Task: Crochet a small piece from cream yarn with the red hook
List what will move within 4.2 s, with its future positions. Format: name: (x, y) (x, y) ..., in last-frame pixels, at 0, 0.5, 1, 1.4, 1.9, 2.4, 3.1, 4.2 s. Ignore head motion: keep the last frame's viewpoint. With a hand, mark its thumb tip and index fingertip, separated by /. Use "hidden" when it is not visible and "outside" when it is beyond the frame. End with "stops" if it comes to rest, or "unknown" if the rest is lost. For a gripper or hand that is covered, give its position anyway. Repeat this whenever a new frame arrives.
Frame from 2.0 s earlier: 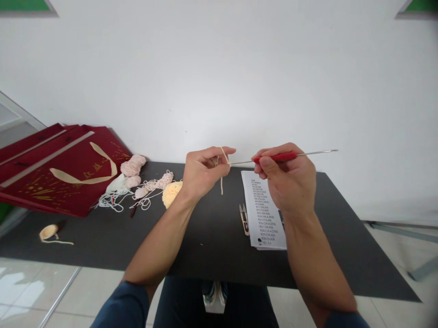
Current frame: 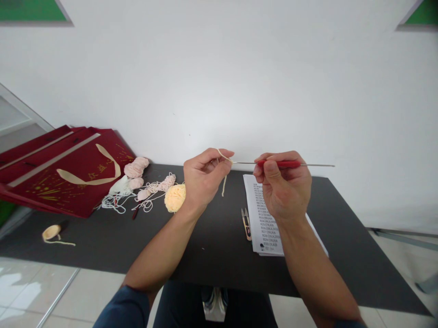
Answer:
red-handled crochet hook: (279, 164) (264, 163) (262, 163) (263, 163) (258, 185) (268, 165) (270, 167) (259, 163)
left hand: (231, 161)/(231, 154) (238, 164)/(236, 157) (238, 166)/(235, 148) (237, 162)/(232, 147) (234, 156)/(229, 144) (230, 160)/(229, 144) (226, 167)/(230, 156) (232, 166)/(232, 156)
right hand: (266, 158)/(270, 161) (260, 155)/(259, 161) (257, 155)/(257, 161) (257, 155)/(257, 160) (241, 178)/(246, 171) (256, 163)/(260, 161) (256, 164)/(260, 163) (255, 156)/(253, 160)

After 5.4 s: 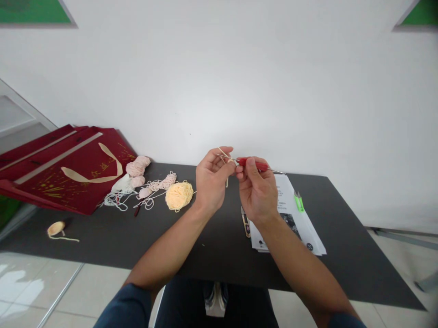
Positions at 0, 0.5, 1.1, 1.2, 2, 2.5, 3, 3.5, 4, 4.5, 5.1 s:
red-handled crochet hook: (252, 164) (261, 162) (272, 165) (274, 166) (257, 184) (251, 179) (270, 164) (277, 163) (272, 159) (257, 162) (256, 162)
small cream yarn crochet piece: (231, 161) (228, 161) (227, 161) (227, 161) (223, 157) (224, 156) (226, 161) (230, 164) (230, 163) (225, 156) (227, 158)
left hand: (237, 163)/(232, 151) (232, 162)/(232, 153) (229, 161)/(228, 149) (229, 161)/(228, 149) (224, 157)/(219, 149) (227, 156)/(223, 142) (232, 163)/(228, 143) (232, 166)/(234, 148) (233, 167)/(234, 152) (230, 160)/(228, 153) (232, 160)/(225, 140)
right hand: (249, 157)/(247, 161) (255, 157)/(257, 159) (262, 161)/(266, 163) (263, 162)/(267, 163) (242, 178)/(246, 174) (237, 176)/(239, 170) (253, 163)/(257, 161) (260, 159)/(264, 161) (263, 155)/(266, 159) (253, 156)/(254, 159) (253, 154)/(253, 158)

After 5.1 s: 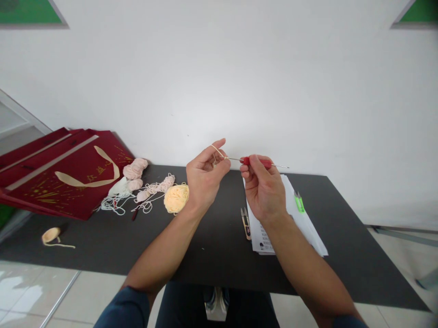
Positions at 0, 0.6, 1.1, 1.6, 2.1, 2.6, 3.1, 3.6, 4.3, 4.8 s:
red-handled crochet hook: (256, 162) (260, 171) (258, 164) (266, 162) (269, 161) (268, 165) (257, 160) (252, 164) (253, 165) (266, 164)
small cream yarn crochet piece: (226, 159) (228, 156) (227, 159) (225, 160) (223, 164) (222, 171) (223, 163) (229, 162) (230, 163) (223, 161)
left hand: (232, 161)/(224, 141) (233, 158)/(224, 142) (230, 159)/(229, 144) (230, 162)/(227, 144) (228, 168)/(231, 155) (222, 174)/(229, 166) (229, 167)/(229, 158) (236, 165)/(234, 146) (234, 164)/(231, 145) (228, 162)/(224, 147)
right hand: (253, 154)/(253, 159) (247, 166)/(246, 160) (249, 164)/(252, 159) (255, 160)/(262, 160) (256, 160)/(260, 160) (254, 166)/(261, 164) (253, 156)/(253, 160) (248, 158)/(247, 161) (249, 158)/(248, 162) (256, 161)/(261, 163)

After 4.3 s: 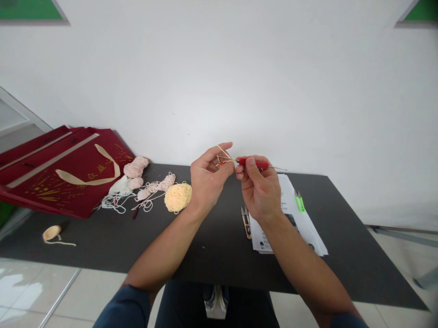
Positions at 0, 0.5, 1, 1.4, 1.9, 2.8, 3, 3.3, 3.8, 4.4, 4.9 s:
red-handled crochet hook: (253, 163) (266, 163) (268, 165) (260, 177) (252, 178) (272, 158) (272, 159) (265, 157) (259, 158) (260, 164) (257, 161)
small cream yarn crochet piece: (230, 161) (223, 159) (222, 160) (221, 156) (226, 158) (227, 165) (227, 169) (225, 161) (223, 156) (233, 161) (232, 160)
left hand: (234, 163)/(231, 144) (227, 160)/(224, 145) (225, 160)/(223, 146) (223, 157)/(217, 144) (225, 155)/(222, 139) (231, 168)/(233, 149) (231, 171)/(234, 152) (231, 165)/(229, 156) (229, 159)/(227, 153) (238, 162)/(233, 147) (236, 159)/(231, 146)
right hand: (249, 157)/(248, 160) (256, 159)/(261, 161) (255, 161)/(260, 162) (245, 172)/(249, 169) (237, 174)/(241, 168) (258, 155)/(263, 157) (260, 155)/(265, 158) (258, 152)/(260, 157) (253, 152)/(253, 156) (243, 159)/(245, 158) (251, 154)/(248, 157)

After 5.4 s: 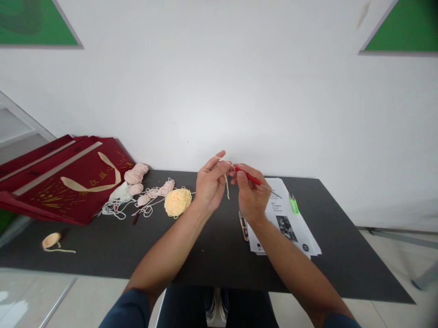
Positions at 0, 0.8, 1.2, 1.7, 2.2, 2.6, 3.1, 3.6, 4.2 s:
red-handled crochet hook: (248, 176) (259, 169) (260, 170) (256, 169) (253, 170) (244, 168) (243, 169) (244, 170) (247, 169)
small cream yarn crochet piece: (228, 166) (223, 168) (222, 171) (219, 176) (217, 178) (223, 168) stops
left hand: (230, 163)/(224, 152) (228, 170)/(225, 155) (226, 173)/(225, 158) (223, 179)/(227, 169) (215, 180)/(223, 174) (227, 172)/(228, 163) (228, 172)/(230, 160) (224, 174)/(228, 162) (219, 167)/(226, 159)
right hand: (238, 171)/(238, 166) (248, 166)/(250, 166) (247, 169)/(249, 168) (244, 168)/(246, 169) (245, 170)/(246, 171) (243, 163)/(240, 165) (242, 165)/(239, 166) (242, 167)/(241, 167) (245, 167)/(245, 167)

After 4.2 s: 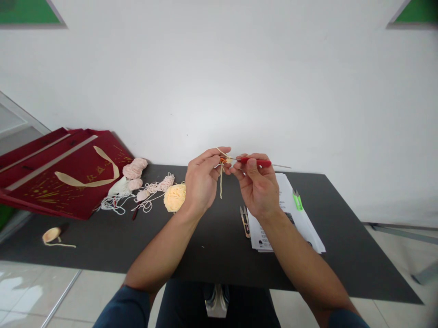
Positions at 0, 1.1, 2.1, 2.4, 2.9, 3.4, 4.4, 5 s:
red-handled crochet hook: (254, 161) (255, 162) (267, 161) (269, 164) (266, 174) (252, 185) (265, 161) (272, 161)
small cream yarn crochet piece: (227, 161) (224, 162) (223, 165) (223, 165) (222, 160) (221, 155) (223, 160) (226, 165)
left hand: (222, 159)/(230, 150) (229, 164)/(228, 153) (225, 168)/(226, 153) (225, 168)/(225, 153) (225, 162)/(223, 151) (226, 158)/(218, 147) (232, 164)/(228, 145) (229, 168)/(233, 153)
right hand: (251, 158)/(252, 159) (252, 158)/(252, 159) (259, 160)/(259, 160) (257, 163)/(259, 161) (249, 171)/(253, 167) (239, 179)/(239, 175) (254, 161)/(257, 159) (255, 160)/(258, 161)

